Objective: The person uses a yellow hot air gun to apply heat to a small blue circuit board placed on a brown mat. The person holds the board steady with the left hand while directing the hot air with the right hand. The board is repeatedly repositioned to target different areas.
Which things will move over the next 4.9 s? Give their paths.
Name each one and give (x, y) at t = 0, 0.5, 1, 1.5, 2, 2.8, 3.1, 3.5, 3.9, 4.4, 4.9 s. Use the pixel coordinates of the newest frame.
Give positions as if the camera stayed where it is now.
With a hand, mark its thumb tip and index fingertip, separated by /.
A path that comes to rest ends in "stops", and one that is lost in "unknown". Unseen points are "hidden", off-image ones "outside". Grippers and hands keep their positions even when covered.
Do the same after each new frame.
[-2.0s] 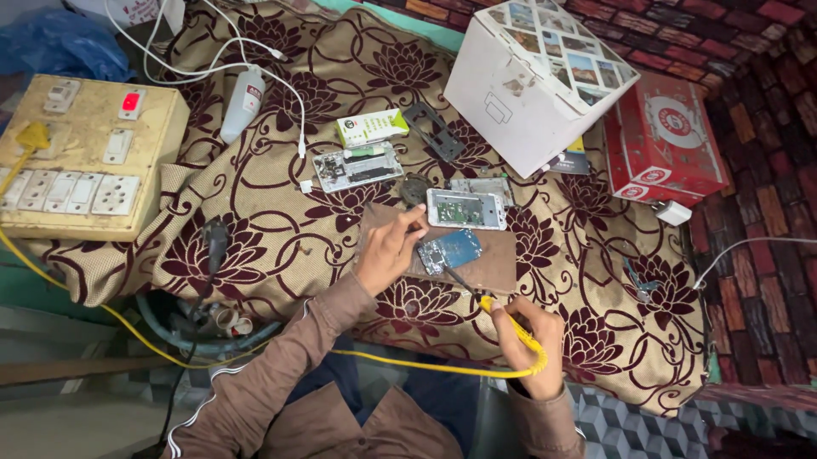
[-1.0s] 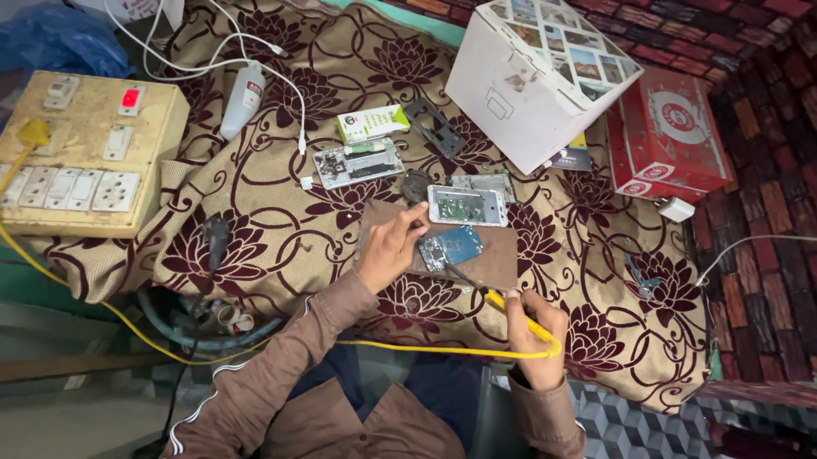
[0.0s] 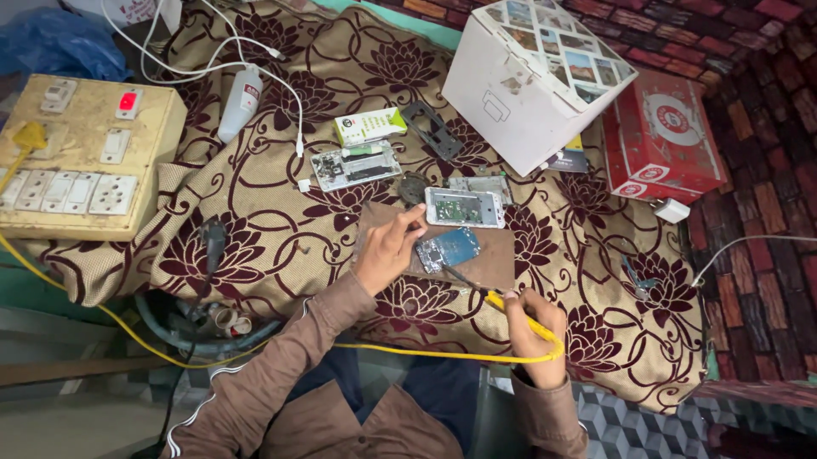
right hand: (510, 294)/(518, 316) (494, 309)/(496, 311) (506, 295)/(510, 315) (493, 305)/(500, 319) (493, 306)/(500, 320) (491, 314)/(492, 312) (490, 313)/(493, 311) (496, 305)/(502, 318) (498, 304)/(504, 318) (494, 311)/(495, 311) (502, 300)/(506, 302)

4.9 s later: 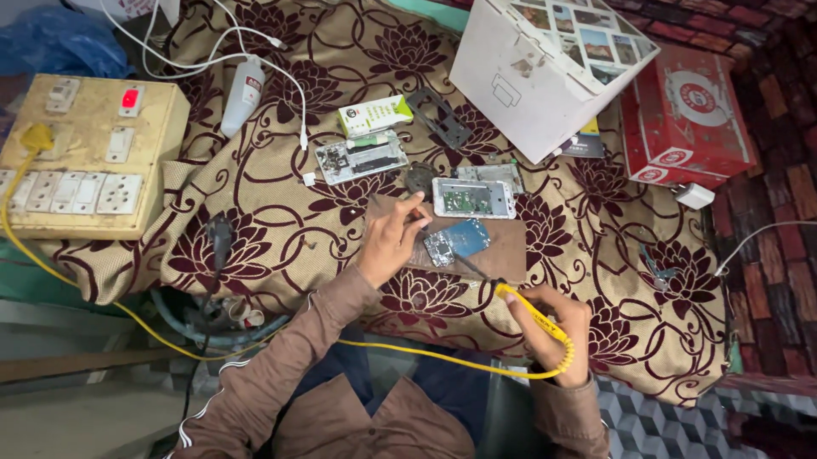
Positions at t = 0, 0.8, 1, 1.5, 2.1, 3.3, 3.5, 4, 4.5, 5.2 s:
right hand: (511, 298)/(515, 300) (512, 301)/(514, 306) (504, 297)/(508, 308) (503, 296)/(509, 309) (502, 292)/(514, 313) (495, 301)/(501, 311) (499, 296)/(507, 311) (498, 297)/(501, 304) (491, 298)/(497, 309) (498, 311)/(503, 316)

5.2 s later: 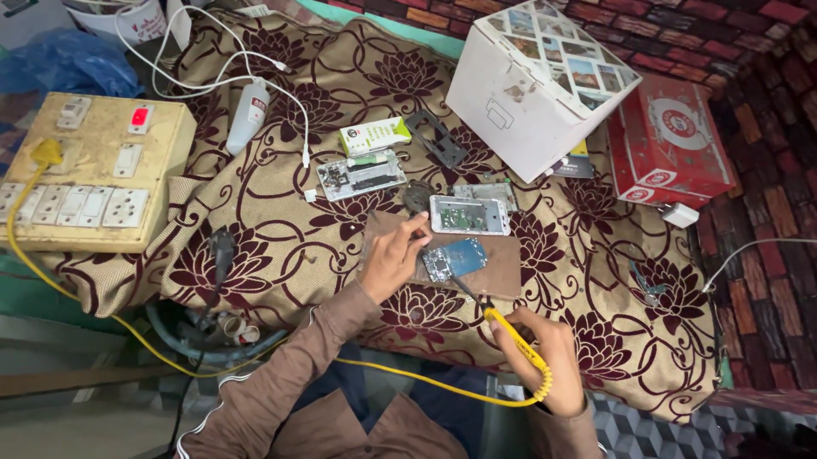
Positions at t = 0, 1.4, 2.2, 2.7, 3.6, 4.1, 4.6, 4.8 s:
yellow soldering iron: (500, 324) (495, 324) (492, 325) (484, 322) (480, 324) (477, 328) (488, 326) (503, 322)
right hand: (495, 325)/(500, 330) (490, 320)/(493, 327) (486, 318)/(491, 329) (478, 319)/(485, 320) (474, 324)/(483, 326) (469, 326)/(481, 334) (479, 320)/(489, 329) (497, 315)/(504, 323)

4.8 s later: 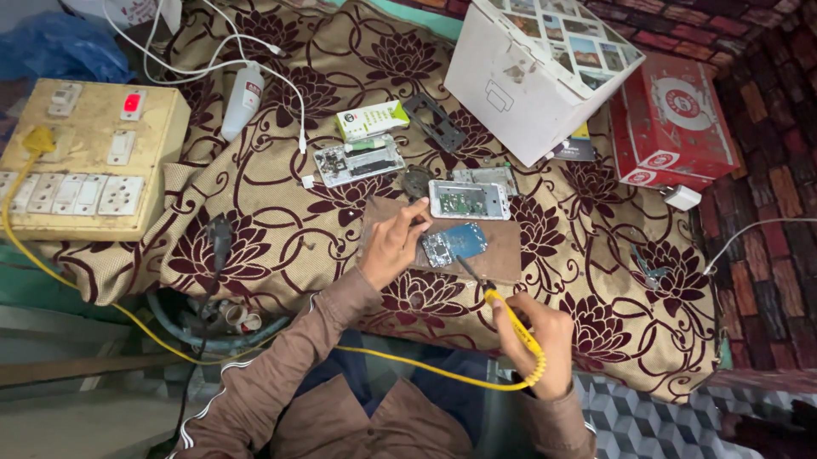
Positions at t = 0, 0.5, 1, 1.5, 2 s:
right hand: (496, 300)/(503, 309) (489, 300)/(496, 307) (497, 294)/(502, 308) (495, 298)/(499, 310) (506, 286)/(504, 305)

